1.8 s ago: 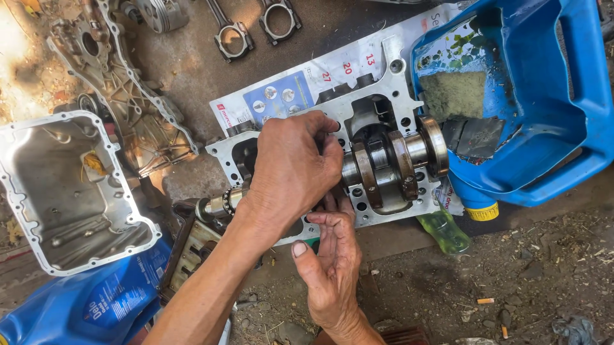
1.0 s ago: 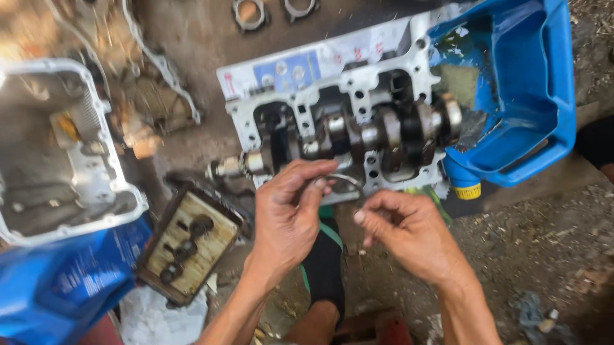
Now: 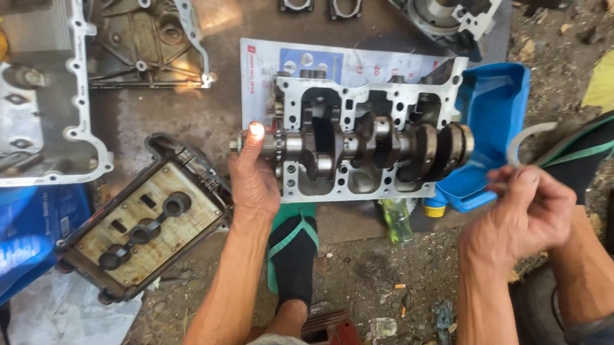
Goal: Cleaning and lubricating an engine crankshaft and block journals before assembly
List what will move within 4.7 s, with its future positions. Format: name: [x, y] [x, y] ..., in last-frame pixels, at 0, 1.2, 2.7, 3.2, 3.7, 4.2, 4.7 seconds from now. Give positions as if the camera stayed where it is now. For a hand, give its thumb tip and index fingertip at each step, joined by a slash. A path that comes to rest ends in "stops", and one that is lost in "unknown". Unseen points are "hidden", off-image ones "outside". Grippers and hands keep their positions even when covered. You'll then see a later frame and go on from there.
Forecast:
steel crankshaft: [363, 146] [387, 154] stops
half-moon thrust washer: [522, 138] [401, 190] [402, 172] [422, 167] [423, 159] stops
left hand: [258, 134]/[268, 133] [377, 216]/[388, 195] [392, 205]/[382, 166] [393, 208]/[405, 181] [414, 196]/[406, 109] [437, 170]/[418, 110] [458, 174]/[423, 113]
right hand: [520, 164]/[507, 169] [412, 200]/[409, 204] [417, 174]/[424, 155] [423, 173]/[425, 160] [460, 148]/[449, 129] [421, 131]/[422, 124] [425, 140]/[427, 132]

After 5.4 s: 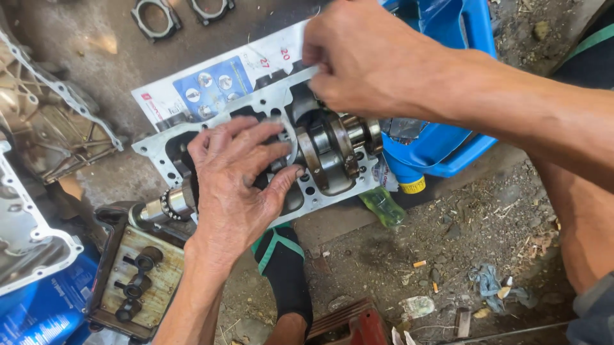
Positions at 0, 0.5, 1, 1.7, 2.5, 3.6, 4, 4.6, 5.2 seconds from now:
steel crankshaft: [283, 168] [283, 168] [283, 168] [283, 168] [283, 168] [265, 171] [263, 175] [269, 171] [260, 169]
half-moon thrust washer: [290, 139] [276, 146] [271, 152] [269, 146] hidden hidden hidden hidden hidden
half-moon thrust washer: hidden hidden hidden [307, 40] [245, 111] [296, 47] [261, 114] [270, 136] [277, 153]
left hand: [299, 176]/[286, 145] [285, 165]/[281, 121] [281, 181]/[275, 122] [281, 166]/[269, 126] [190, 206]/[177, 134] [162, 212]/[157, 219] [174, 234]/[175, 233] [185, 228]/[147, 228] [173, 205]/[171, 204]
right hand: [326, 71]/[313, 65] [343, 70]/[346, 68] [341, 73]/[349, 63] [311, 110]/[306, 102] [272, 125]/[262, 116] [329, 90]/[321, 73] [294, 135]/[278, 119] [288, 135]/[282, 136] [288, 151]/[275, 147]

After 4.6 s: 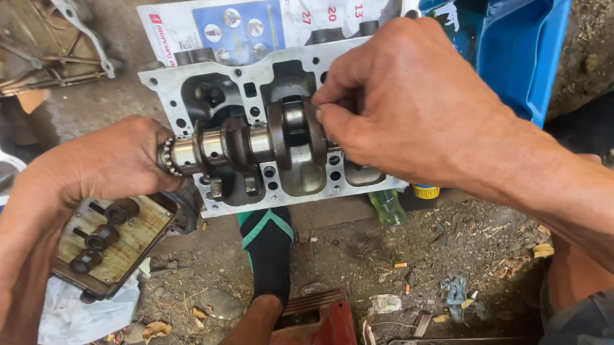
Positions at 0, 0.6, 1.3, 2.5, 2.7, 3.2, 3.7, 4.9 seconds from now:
half-moon thrust washer: [312, 108] [311, 130] [326, 142] [320, 127] [322, 127] hidden hidden [321, 121]
left hand: [175, 189]/[131, 182] [165, 161]/[164, 159] [318, 158]/[321, 150] [321, 162]/[313, 183] [322, 161]/[315, 184] [339, 154]/[338, 170] [334, 164]/[334, 166] [145, 157]/[136, 141]
right hand: [333, 111]/[324, 111] [324, 130]/[309, 122] [330, 105]/[319, 113] [349, 93]/[329, 98] [345, 101]/[331, 114] [339, 109]/[358, 101] [338, 119]/[367, 110] [334, 139]/[325, 97]

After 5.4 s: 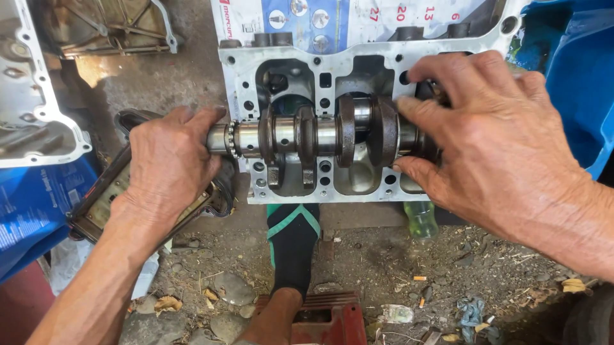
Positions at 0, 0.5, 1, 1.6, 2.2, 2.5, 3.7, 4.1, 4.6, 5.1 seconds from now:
steel crankshaft: [334, 136] [334, 139] [337, 138] [337, 132] [336, 138] [334, 140] [323, 146] [323, 143] [328, 148] [325, 148]
half-moon thrust washer: [397, 132] [398, 133] [402, 138] [403, 129] [400, 136] [399, 141] [406, 147] stops
left hand: [211, 141]/[215, 113] [203, 159]/[216, 151] [218, 165]/[206, 170] [217, 134]/[207, 124] [206, 161]/[217, 148] [203, 161]/[207, 157] [196, 179]/[192, 183] [206, 158]/[206, 135] [237, 189]/[214, 156] [246, 186]/[231, 128]
right hand: [414, 163]/[416, 106] [416, 158]/[417, 104] [402, 174]/[408, 109] [405, 164]/[407, 105] [406, 167]/[402, 117] [401, 168]/[402, 108] [408, 165]/[400, 124] [413, 165]/[407, 124] [415, 167]/[406, 123] [411, 174]/[400, 125]

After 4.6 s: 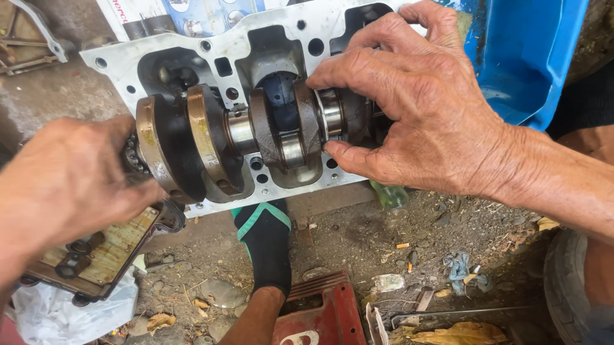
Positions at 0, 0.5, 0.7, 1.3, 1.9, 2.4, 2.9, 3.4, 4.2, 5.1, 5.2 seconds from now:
steel crankshaft: [257, 129] [251, 130] [258, 131] [251, 137] [255, 139] [225, 148] [229, 139] [252, 138] [297, 119] [287, 112] [299, 114]
half-moon thrust washer: [321, 115] [318, 115] [323, 114] [328, 123] [311, 136] [297, 143] [317, 135] [349, 130] stops
left hand: [163, 192]/[129, 158] [171, 187]/[141, 122] [167, 178]/[140, 116] [111, 194]/[98, 127] [118, 178]/[106, 136] outside/[12, 126] [12, 137]/[28, 180] outside [166, 151]/[149, 106] [222, 168]/[169, 108] [211, 172]/[179, 114]
right hand: [343, 139]/[317, 88] [337, 149]/[308, 91] [349, 149]/[312, 80] [369, 92]/[379, 32] [326, 170]/[307, 94] [323, 173]/[301, 100] [324, 164]/[303, 84] [413, 105]/[410, 17] [498, 44]/[465, 53] [414, 98]/[439, 55] [433, 90]/[456, 54]

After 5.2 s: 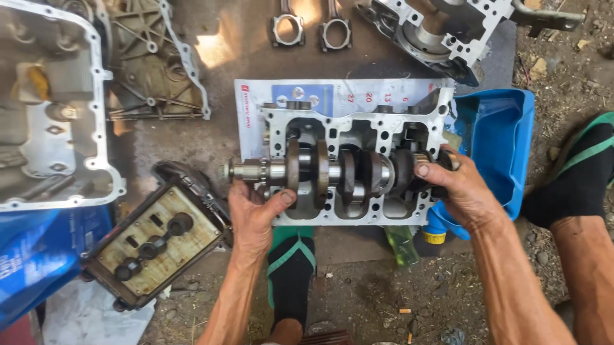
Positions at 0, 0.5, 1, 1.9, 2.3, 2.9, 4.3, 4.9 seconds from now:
steel crankshaft: [342, 172] [332, 168] [337, 170] [337, 172] [340, 169] [341, 172] [347, 167] [382, 168]
half-moon thrust washer: [389, 173] [389, 173] [379, 171] [383, 174] [387, 166] [388, 174] [400, 165] hidden
left hand: [294, 197]/[273, 165] [242, 194]/[231, 182] [297, 157]/[287, 148] [297, 148]/[292, 141] [297, 149]/[291, 142] [299, 151]/[294, 143] [304, 151]/[298, 143] [259, 216]/[253, 207]
right hand: [416, 166]/[425, 153] [378, 194]/[392, 157] [380, 190]/[383, 152] [386, 191]/[383, 167] [389, 189]/[405, 172] [386, 195]/[386, 152] [405, 202]/[410, 129] [384, 277]/[390, 273]

